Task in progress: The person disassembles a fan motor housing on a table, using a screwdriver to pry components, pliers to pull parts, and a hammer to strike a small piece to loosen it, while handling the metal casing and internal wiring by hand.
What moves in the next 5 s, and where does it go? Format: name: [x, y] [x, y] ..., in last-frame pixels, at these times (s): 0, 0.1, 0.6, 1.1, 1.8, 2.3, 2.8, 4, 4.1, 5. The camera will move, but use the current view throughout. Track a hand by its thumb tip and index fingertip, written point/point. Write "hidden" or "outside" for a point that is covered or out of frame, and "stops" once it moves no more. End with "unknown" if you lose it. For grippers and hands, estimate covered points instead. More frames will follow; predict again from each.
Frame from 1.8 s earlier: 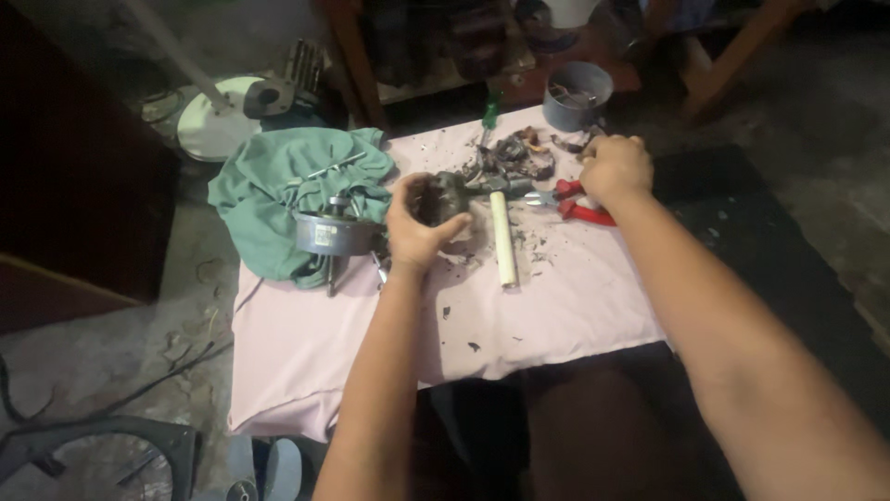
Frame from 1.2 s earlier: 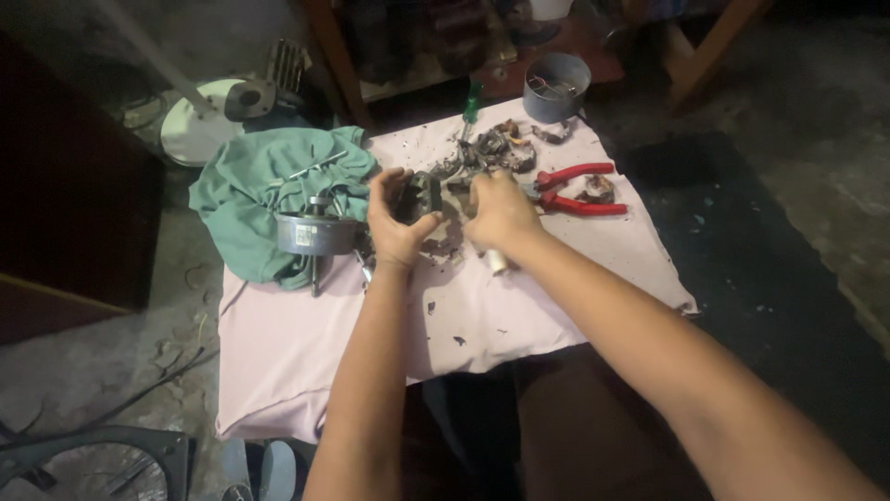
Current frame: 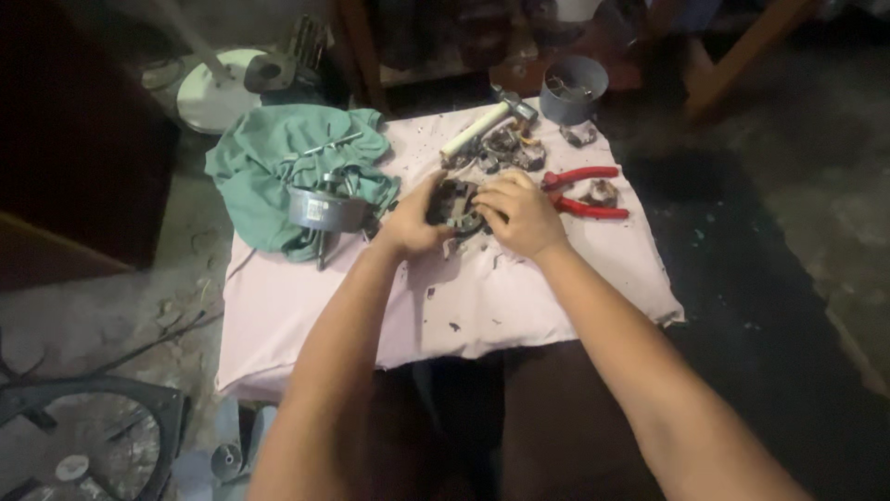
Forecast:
hammer with cream handle: [483, 127] [483, 127] [483, 127] [483, 127] [483, 127] [483, 127] [483, 127] [487, 137] [495, 130] [537, 168]
left hand: [450, 234]/[441, 174] [455, 244]/[430, 178] [467, 246]/[449, 210] [466, 248]/[451, 220] [464, 250]/[447, 224] [454, 241]/[448, 214] [452, 245]/[446, 215] [433, 245]/[436, 217] [434, 246]/[437, 220] [445, 244]/[442, 220]
right hand: [480, 210]/[477, 202] [478, 210]/[478, 200] [492, 214]/[490, 208] [484, 216]/[483, 211] [487, 215]/[486, 216] [484, 227]/[475, 220] [494, 226]/[478, 220] [436, 177]/[458, 158] [459, 160]/[470, 154] [536, 200]/[533, 210]

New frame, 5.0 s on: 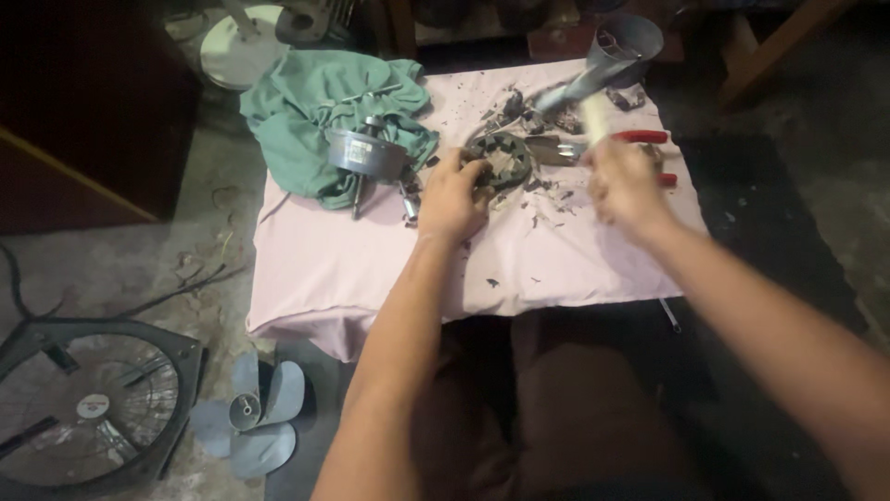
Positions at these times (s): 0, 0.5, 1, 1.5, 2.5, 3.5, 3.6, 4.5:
hammer with cream handle: [595, 118] [580, 140] [571, 147] [558, 158] [568, 155] [484, 118] stops
small flat rusty metal blade: [545, 150] [545, 150] hidden hidden hidden [555, 161] [555, 161] [515, 171]
left hand: [488, 192]/[487, 166] [491, 192]/[487, 169] [491, 187]/[488, 164] [491, 190]/[489, 147] [495, 194]/[497, 159] [502, 198]/[496, 167] [502, 199]/[495, 167] [490, 202]/[500, 139]
right hand: [594, 150]/[586, 164] [573, 161]/[582, 134] [582, 158]/[584, 122] [567, 193]/[576, 186] [571, 187]/[572, 179] [564, 171]/[548, 148] [557, 185]/[548, 155] [522, 184]/[524, 176]

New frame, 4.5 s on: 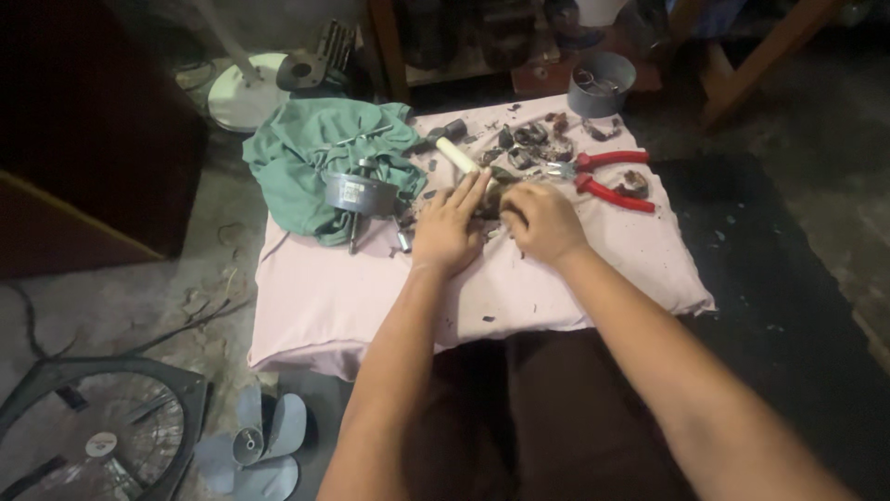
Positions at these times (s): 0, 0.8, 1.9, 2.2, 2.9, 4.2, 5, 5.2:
small flat rusty metal blade: [501, 199] hidden [511, 186] [502, 193] [517, 169] [517, 164] [509, 172] [514, 165]
left hand: [478, 229]/[484, 170] [492, 216]/[490, 189] [483, 224]/[475, 196] stops
right hand: [507, 211]/[508, 204] [505, 214]/[505, 203] [514, 209]/[511, 194] [506, 212]/[508, 200] [507, 192]/[499, 175] stops

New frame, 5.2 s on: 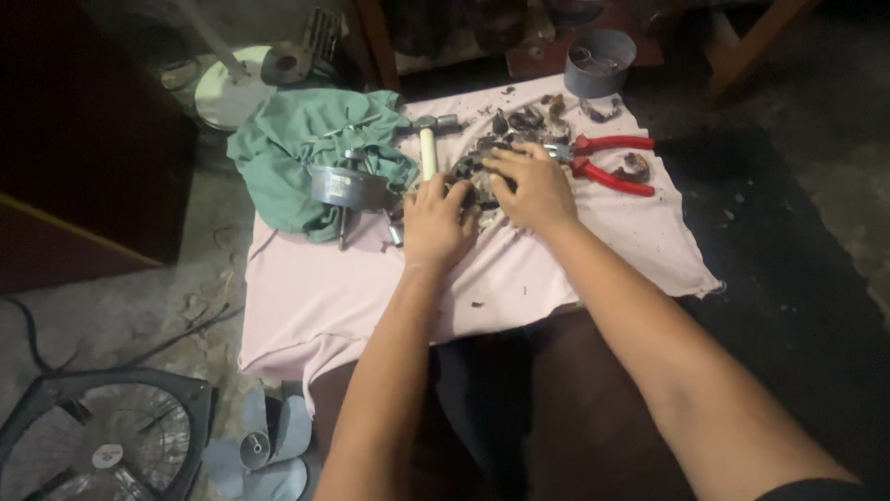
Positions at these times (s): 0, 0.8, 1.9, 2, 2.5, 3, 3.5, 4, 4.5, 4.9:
small flat rusty metal blade: [506, 150] [502, 156] [502, 155] [501, 151] [501, 159] [504, 158] [504, 162] [505, 164] [505, 165] [491, 186]
right hand: [498, 176]/[489, 162] [497, 175]/[490, 163] [504, 175]/[501, 167] [502, 173]/[498, 165] [507, 173]/[506, 170] [498, 177]/[496, 168] [499, 188]/[492, 171] [499, 185]/[501, 183] [495, 185]/[495, 177] [492, 193]/[492, 183]

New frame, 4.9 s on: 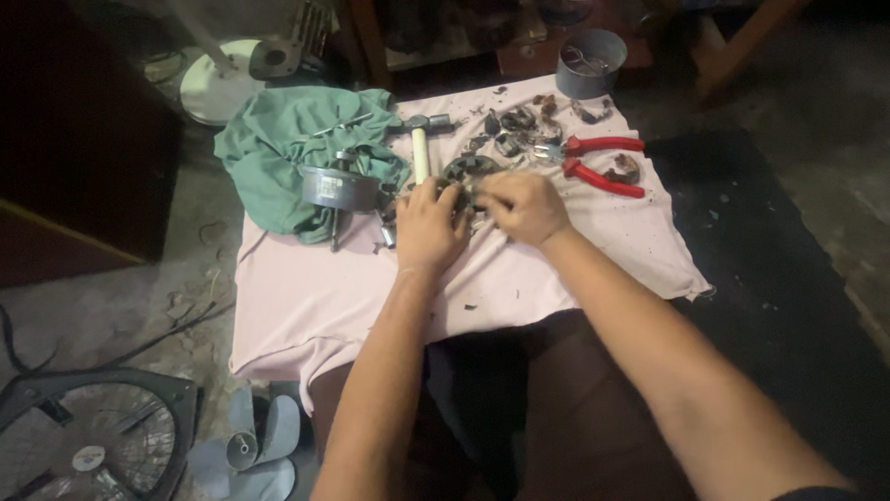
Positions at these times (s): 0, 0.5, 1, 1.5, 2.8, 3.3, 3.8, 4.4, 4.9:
dark ring-shaped motor stator: [470, 182] [469, 183] [468, 185] [470, 184] [484, 176] [471, 163] [474, 172] [496, 159] [495, 156]
small flat rusty metal blade: [481, 188] [495, 165] [486, 163] [486, 158] [520, 148] [503, 160] [494, 176] hidden hidden
left hand: [469, 215]/[460, 188] [471, 215]/[460, 190] [470, 215]/[459, 189] [472, 216]/[462, 188] [471, 183]/[459, 173] [458, 143]/[465, 131] [472, 142]/[470, 140] [514, 133]/[495, 142] [509, 138]/[496, 135]
right hand: [483, 195]/[482, 185] [486, 186]/[487, 178] [480, 186]/[478, 173] [488, 193]/[479, 168] [532, 145]/[531, 138] [515, 169]/[503, 154] [494, 197]/[480, 187] [491, 196]/[486, 186] [494, 194]/[492, 197]

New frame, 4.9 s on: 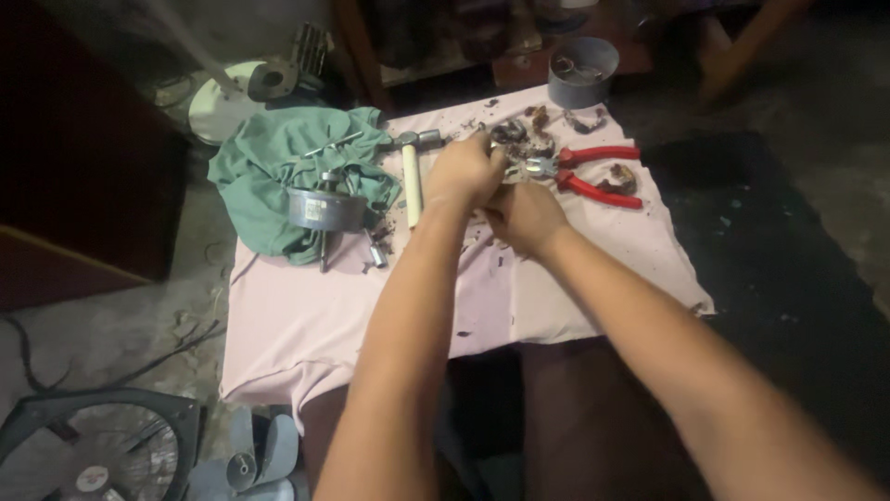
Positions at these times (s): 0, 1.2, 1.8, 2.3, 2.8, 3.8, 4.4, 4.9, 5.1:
dark ring-shaped motor stator: [485, 170] [487, 170] [488, 166] [487, 165] [487, 166] [469, 177] [467, 183] [475, 181] [477, 180]
left hand: [499, 151]/[486, 149] [507, 158]/[493, 141] [508, 158]/[495, 147] [508, 158]/[493, 145] [508, 157]/[492, 146] [469, 150]/[456, 159] [460, 149]/[457, 146] [492, 151]/[473, 152] [491, 147]/[474, 148]
right hand: [486, 208]/[484, 211] [487, 211]/[492, 215] [488, 212]/[486, 212] [488, 214]/[484, 211] [505, 221]/[487, 208] [480, 216]/[467, 201] [481, 210]/[477, 196] [478, 207]/[475, 201] [474, 204]/[471, 202]

